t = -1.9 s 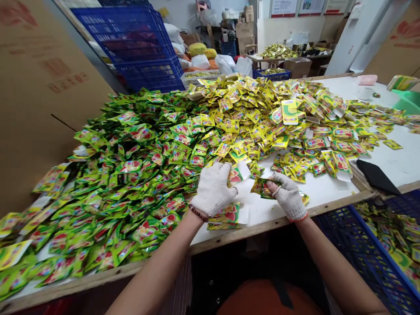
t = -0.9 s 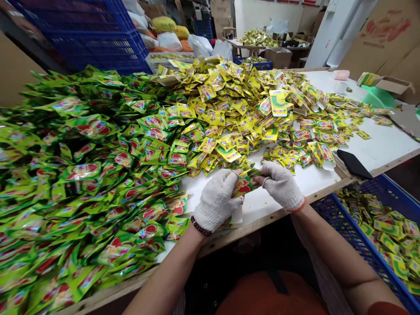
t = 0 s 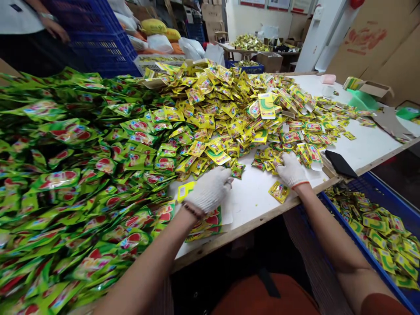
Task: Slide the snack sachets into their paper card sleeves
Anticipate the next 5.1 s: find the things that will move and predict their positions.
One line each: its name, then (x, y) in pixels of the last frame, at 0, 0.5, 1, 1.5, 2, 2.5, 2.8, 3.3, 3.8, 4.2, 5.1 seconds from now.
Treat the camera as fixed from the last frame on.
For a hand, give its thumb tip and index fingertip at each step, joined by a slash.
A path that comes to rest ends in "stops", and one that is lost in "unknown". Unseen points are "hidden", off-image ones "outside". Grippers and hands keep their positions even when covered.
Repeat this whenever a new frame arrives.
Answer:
watermelon-print card sleeve: (217, 155) (217, 155) (217, 155) (216, 156) (234, 166) (213, 164) (227, 180) (232, 183) (233, 185) (229, 184) (179, 198)
bunch of yellow snack sachets: hidden (272, 168) (244, 181) (248, 174) (241, 183) (250, 182) (249, 172) (248, 177) (246, 180) hidden hidden
left hand: (229, 180)/(229, 182) (239, 171)/(235, 176) (243, 180)/(241, 185) (229, 171)/(226, 166) (228, 159)/(225, 168) (224, 172)/(211, 163) (227, 187)/(227, 169) (229, 190)/(227, 174) (232, 190)/(231, 175) (226, 190)/(228, 173) (224, 169)/(221, 166)
right hand: (276, 163)/(278, 162) (269, 170)/(266, 167) (244, 181)/(250, 183) (246, 174)/(251, 172) (238, 187)/(235, 181) (248, 181)/(250, 180) (247, 170)/(249, 169) (247, 175)/(246, 176) (245, 180)/(243, 178) (240, 194)/(229, 186) (253, 179)/(253, 181)

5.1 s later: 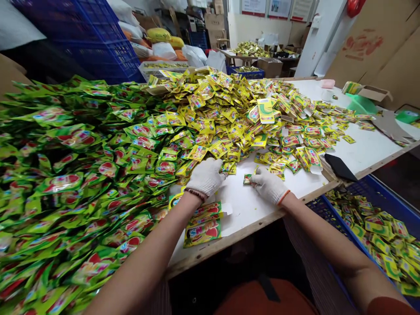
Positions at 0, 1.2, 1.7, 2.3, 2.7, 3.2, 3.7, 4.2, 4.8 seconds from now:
watermelon-print card sleeve: (266, 110) (266, 110) (266, 110) (245, 132) (237, 179) (239, 191) (243, 191) (245, 197) (250, 192)
bunch of yellow snack sachets: (249, 179) (247, 183) (239, 175) (261, 137) (261, 178) (256, 182) (253, 186) hidden hidden
left hand: (224, 173)/(220, 170) (224, 171)/(224, 174) (240, 178)/(233, 172) (227, 178)/(229, 164) (230, 184)/(232, 166) (236, 197)/(236, 180) (238, 198)/(239, 181) (241, 202)/(244, 187) (236, 185)/(236, 183)
right hand: (252, 183)/(253, 185) (247, 187)/(248, 174) (240, 175)/(238, 171) (262, 137)/(266, 137) (258, 177)/(257, 183) (252, 182)/(252, 181) (252, 185)/(255, 190) (255, 205)/(249, 206) (253, 185)/(260, 187)

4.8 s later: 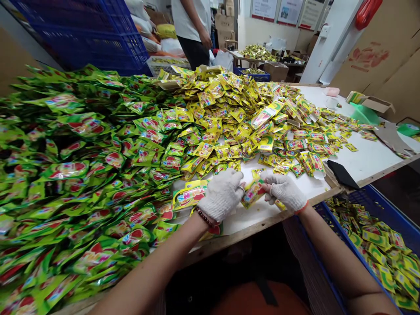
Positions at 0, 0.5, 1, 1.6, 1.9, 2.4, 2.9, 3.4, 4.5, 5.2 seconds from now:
watermelon-print card sleeve: (255, 192) (243, 193) stops
watermelon-print card sleeve: (265, 144) (265, 144) (265, 144) (265, 144) (266, 147) (227, 165) (245, 189) (247, 190) (249, 200) (236, 207)
bunch of yellow snack sachets: hidden hidden (256, 175) (261, 165) (263, 152) (260, 184) (263, 182) (261, 185) hidden hidden
left hand: (241, 184)/(240, 182) (222, 163)/(222, 167) (235, 168)/(230, 173) (245, 174)/(242, 176) (243, 172)/(241, 173) (244, 179)/(239, 170) (242, 195)/(242, 179) (244, 193)/(244, 179) (246, 208)/(246, 196) (230, 167)/(228, 173)
right hand: (259, 185)/(264, 187) (273, 185)/(271, 190) (257, 171)/(259, 173) (259, 163)/(259, 162) (264, 141)/(267, 144) (263, 180)/(254, 179) (258, 179)/(262, 182) (261, 185)/(261, 188) (257, 189)/(257, 196) (268, 163)/(272, 163)

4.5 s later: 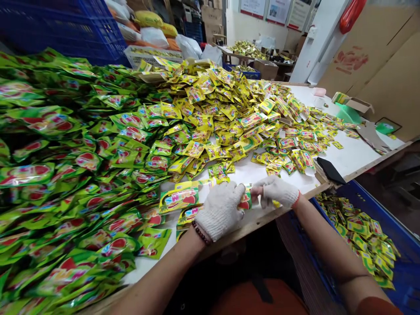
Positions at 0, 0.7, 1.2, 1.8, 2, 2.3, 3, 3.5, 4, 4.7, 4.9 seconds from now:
watermelon-print card sleeve: (244, 199) (231, 209) stops
watermelon-print card sleeve: hidden hidden (249, 142) (249, 142) (249, 142) (249, 142) (229, 199) (237, 182) (241, 187) stops
bunch of yellow snack sachets: hidden (262, 161) (240, 174) (241, 180) (240, 176) (248, 166) (250, 176) (254, 180) (247, 180) stops
left hand: (240, 207)/(240, 196) (223, 166)/(221, 173) (234, 173)/(231, 172) (238, 174)/(241, 173) (242, 177)/(241, 172) (234, 171)/(232, 170) (243, 181)/(245, 184) (237, 189)/(234, 176) (240, 195)/(238, 182) stops
right hand: (251, 188)/(251, 194) (261, 162)/(265, 162) (246, 173)/(239, 169) (247, 178)/(248, 181) (246, 177)/(247, 177) (251, 162)/(252, 160) (256, 178)/(257, 176) (258, 169)/(259, 169) (249, 172)/(251, 179) (249, 183)/(244, 182) (246, 188)/(245, 184)

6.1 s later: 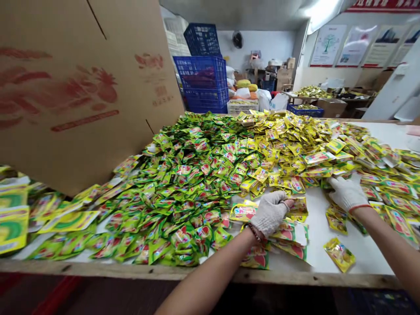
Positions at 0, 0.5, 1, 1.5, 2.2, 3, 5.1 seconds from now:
watermelon-print card sleeve: hidden hidden hidden hidden (359, 208) (319, 219) (290, 229)
bunch of yellow snack sachets: (297, 207) (297, 202) (299, 204) (325, 209) (364, 216) (330, 220) hidden
left hand: (294, 202)/(291, 208) (291, 199)/(289, 196) (302, 207)/(295, 207) unknown
right hand: (329, 189)/(327, 182) (310, 200)/(309, 204) unknown

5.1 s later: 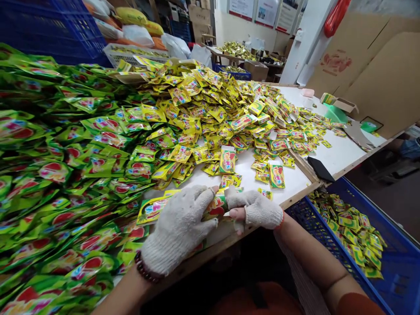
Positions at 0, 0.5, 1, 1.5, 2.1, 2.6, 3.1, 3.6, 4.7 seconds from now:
watermelon-print card sleeve: (228, 160) (228, 160) (228, 160) (228, 160) (228, 160) (228, 160) (234, 154) (236, 187) (235, 184)
bunch of yellow snack sachets: hidden hidden (228, 169) (228, 166) (230, 175) (248, 173) (261, 169) (254, 183) (248, 178)
left hand: (206, 210)/(214, 191) (221, 166)/(219, 164) (230, 162)/(226, 156) (231, 166)/(222, 171) (228, 172)/(223, 180) (230, 163)/(227, 165) (235, 167)/(227, 155) (232, 195)/(234, 175) (231, 192)/(228, 176)
right hand: (230, 207)/(224, 209) (257, 168)/(258, 164) (264, 162)/(257, 165) (262, 152)/(258, 151) (237, 171)/(232, 172) (243, 173)/(245, 167) (260, 165)/(259, 163) (254, 180)/(255, 185) (253, 175)/(247, 170)

